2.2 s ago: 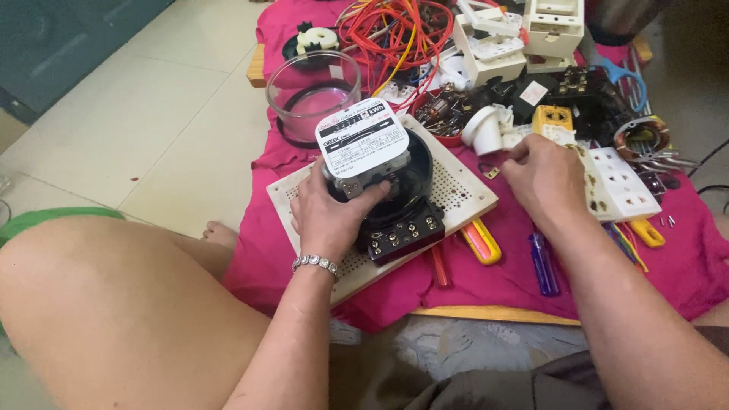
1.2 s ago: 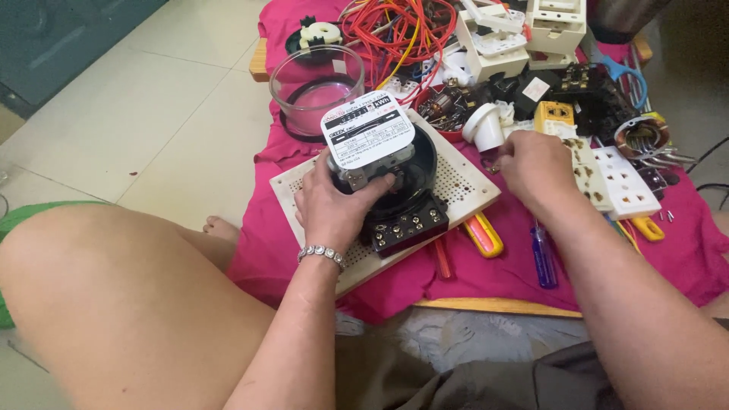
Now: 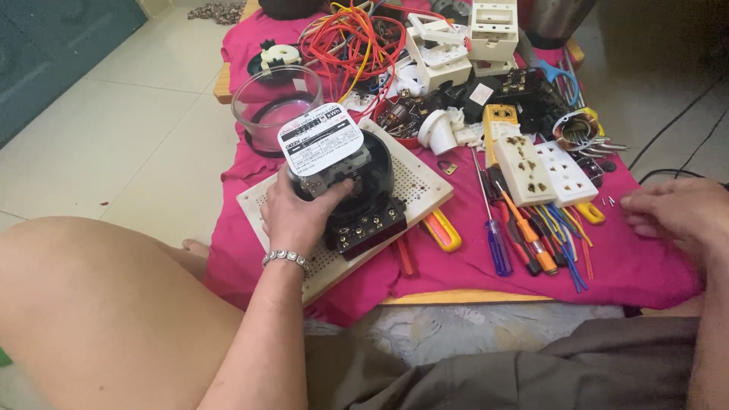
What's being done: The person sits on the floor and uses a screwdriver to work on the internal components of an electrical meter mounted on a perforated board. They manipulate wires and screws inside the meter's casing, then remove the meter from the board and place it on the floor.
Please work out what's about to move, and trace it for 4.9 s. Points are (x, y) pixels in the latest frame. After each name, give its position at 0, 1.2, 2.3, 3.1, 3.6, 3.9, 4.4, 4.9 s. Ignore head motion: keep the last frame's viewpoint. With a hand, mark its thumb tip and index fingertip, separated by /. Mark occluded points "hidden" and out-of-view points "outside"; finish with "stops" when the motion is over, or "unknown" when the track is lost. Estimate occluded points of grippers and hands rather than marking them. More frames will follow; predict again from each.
small metal hanging bracket: (447, 166) (447, 166) (607, 229) stops
left hand: (349, 190)/(299, 165) (355, 184)/(297, 160) (350, 188)/(300, 163) (349, 187)/(300, 162) (355, 192)/(298, 158) (354, 189)/(296, 156) (313, 204)/(288, 153) (306, 198)/(301, 182)
right hand: (628, 200)/(627, 202) (451, 173)/(452, 166) (643, 223)/(632, 219) (529, 177)/(527, 181) (393, 191)/(399, 182) (380, 186)/(401, 177) (378, 187)/(400, 178) (381, 176)/(402, 178)

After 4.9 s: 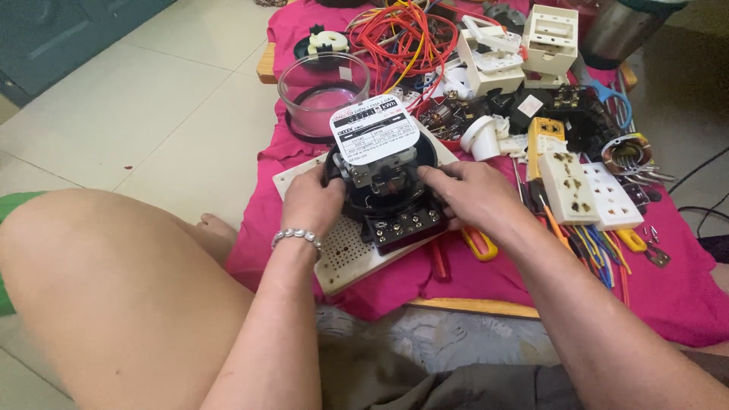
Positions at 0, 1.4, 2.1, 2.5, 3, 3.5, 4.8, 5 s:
black electric meter with white faceplate: (384, 173) (384, 170) (369, 169) (301, 148) (259, 150) (278, 163) (314, 190) (318, 191)
cream perforated board: (382, 203) (382, 203) (382, 203) (377, 205) (379, 193) (540, 118) (547, 134) (542, 133)
left hand: (341, 190)/(336, 172) (311, 136)/(322, 129) (299, 136)/(324, 137) (231, 142)/(255, 136) (194, 154)/(221, 146) (217, 162)/(236, 142) (249, 147)/(263, 170) (230, 160)/(265, 161)
right hand: (425, 176)/(442, 180) (440, 179)/(436, 176) (433, 170)/(436, 157) (468, 182)/(477, 181) (464, 145)/(462, 161) (685, 132)/(660, 129) (685, 154)/(658, 155) (680, 152)/(654, 154)

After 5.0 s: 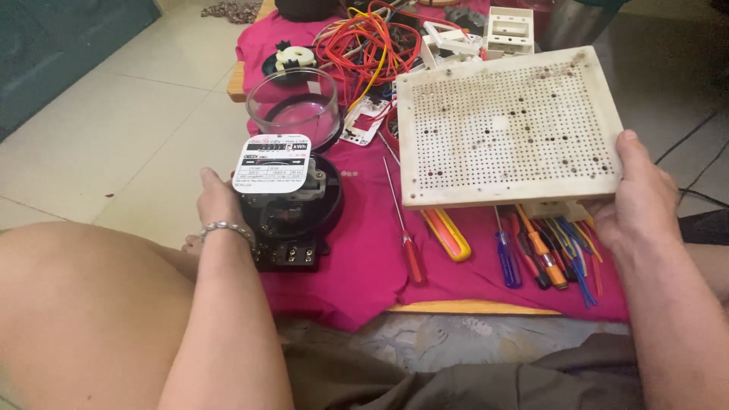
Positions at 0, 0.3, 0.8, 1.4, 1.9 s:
black electric meter with white faceplate: (285, 199) (262, 216) stops
cream perforated board: (507, 129) (502, 130) (484, 146) (378, 107) (389, 117)
left hand: (202, 174)/(239, 172) (182, 154)/(197, 147) (386, 155)/(343, 146) (317, 114)/(309, 114) (332, 130)/(335, 123)
right hand: (632, 139)/(611, 142) (628, 142)/(609, 147) (624, 139)/(600, 133) (424, 237)/(441, 221) (396, 233)/(418, 215)

